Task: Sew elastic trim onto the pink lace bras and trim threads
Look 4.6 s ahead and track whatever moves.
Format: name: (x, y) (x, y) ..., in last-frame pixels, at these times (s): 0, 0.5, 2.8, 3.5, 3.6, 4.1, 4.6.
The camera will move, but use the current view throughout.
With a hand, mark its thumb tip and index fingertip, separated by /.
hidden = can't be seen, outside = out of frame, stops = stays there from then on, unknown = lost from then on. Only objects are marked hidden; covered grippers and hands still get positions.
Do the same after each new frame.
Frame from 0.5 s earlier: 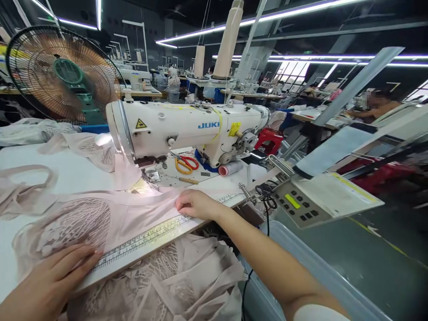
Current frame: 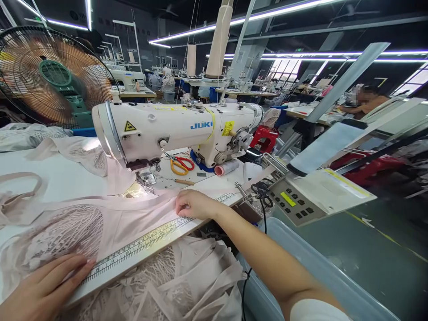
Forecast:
pink lace bra: (100, 228) (99, 227) (98, 228) (97, 233) (95, 232) (93, 229) (93, 238)
right hand: (180, 214)/(178, 216) (179, 216)/(180, 218) (190, 206)/(188, 208) (158, 248)/(148, 252) (141, 262)/(126, 263) (109, 262)/(95, 253) (115, 268)/(89, 271)

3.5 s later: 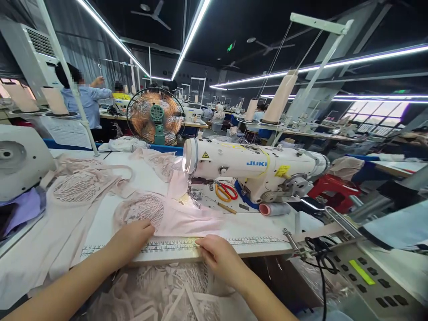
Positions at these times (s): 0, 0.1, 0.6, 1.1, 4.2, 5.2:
left hand: (146, 233)/(152, 238) (149, 228)/(151, 232) (146, 233)/(155, 235) (145, 244)/(156, 245) unknown
right hand: (203, 250)/(193, 250) (190, 254)/(178, 249) (167, 241)/(159, 231) (171, 248)/(155, 241) (222, 233)/(222, 233) (215, 230)/(226, 237)

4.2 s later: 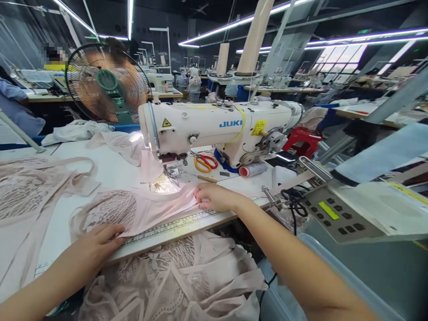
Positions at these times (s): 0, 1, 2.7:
pink lace bra: (136, 210) (139, 216) (131, 223)
right hand: (202, 208)/(201, 208) (193, 208)/(205, 212) (142, 236)/(138, 241)

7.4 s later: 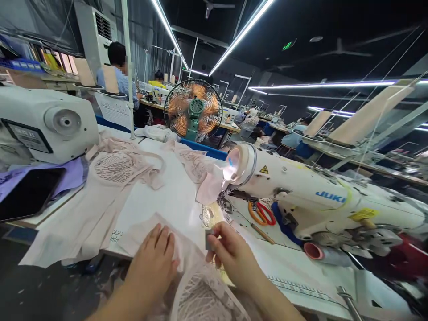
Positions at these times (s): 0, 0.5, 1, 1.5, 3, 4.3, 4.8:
pink lace bra: (187, 284) (170, 273) (165, 268) (168, 265) (176, 267) (174, 283) (178, 286)
small gray metal blade: (210, 240) (167, 224) (155, 219) (158, 222) hidden (162, 226) (174, 234)
left hand: (173, 256)/(173, 237) (161, 259)/(160, 230) (166, 260)/(161, 231) (166, 256)/(161, 230) (163, 255)/(162, 230) (147, 275)/(170, 240) (148, 274)/(170, 242)
right hand: (210, 232)/(213, 238) (172, 226)/(170, 231) (161, 223)/(157, 224) (168, 232)/(162, 233) (186, 236)/(181, 242) (171, 234)/(166, 234) (183, 240)/(177, 242)

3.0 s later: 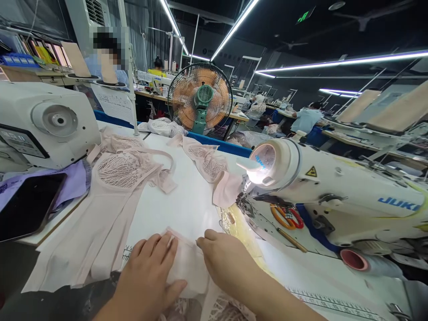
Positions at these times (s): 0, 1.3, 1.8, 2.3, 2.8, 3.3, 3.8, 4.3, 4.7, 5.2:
pink lace bra: (201, 290) (198, 306) (202, 308) (199, 306) (202, 311) (201, 310) (196, 306) (196, 317) (196, 312) (201, 316)
small gray metal blade: hidden (179, 238) (193, 247) (179, 238) (188, 246) (197, 251) (205, 262) (190, 248) (183, 244) (193, 253)
left hand: (183, 274)/(178, 243) (165, 293)/(189, 253) (166, 292)/(188, 255) (165, 292)/(190, 254) (167, 291)/(190, 253) (166, 290)/(189, 255) (173, 273)/(173, 249) (175, 307)/(196, 262) (179, 310)/(196, 264) (173, 308)/(198, 262)
right hand: (208, 251)/(203, 258) (189, 248)/(184, 247) (205, 255)/(197, 257) (192, 249)/(186, 251) (203, 257)/(196, 262) (212, 267)/(204, 270) (212, 264)/(217, 281) (202, 256)/(197, 260) (196, 256)/(189, 256) (210, 269)/(202, 272)

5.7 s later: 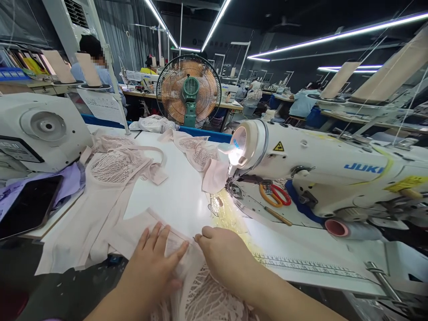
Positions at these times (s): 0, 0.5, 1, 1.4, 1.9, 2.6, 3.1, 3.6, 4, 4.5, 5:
pink lace bra: (193, 285) (189, 284) (192, 286) (190, 286) (194, 292) (198, 293) (199, 293) (184, 277) (186, 270) stops
small gray metal blade: (195, 238) (181, 233) (198, 243) (203, 253) (190, 236) (204, 246) (197, 243) (209, 255) (196, 229) (184, 223) (187, 223)
left hand: (168, 278)/(186, 243) (165, 276)/(188, 240) (166, 275)/(185, 244) (179, 258)/(180, 243) (183, 270)/(195, 250) (184, 273)/(196, 252) (190, 269)/(197, 250) (174, 248)/(184, 232) (168, 245)/(189, 235) stops
right hand: (209, 251)/(202, 254) (195, 243)/(189, 246) (214, 257)/(205, 258) (211, 254)/(207, 266) (203, 246)/(198, 249) (221, 261)/(214, 263) (210, 255)/(204, 257) (216, 254)/(216, 268) (205, 234)/(202, 240) (195, 232)/(190, 236) (198, 234)/(193, 237)

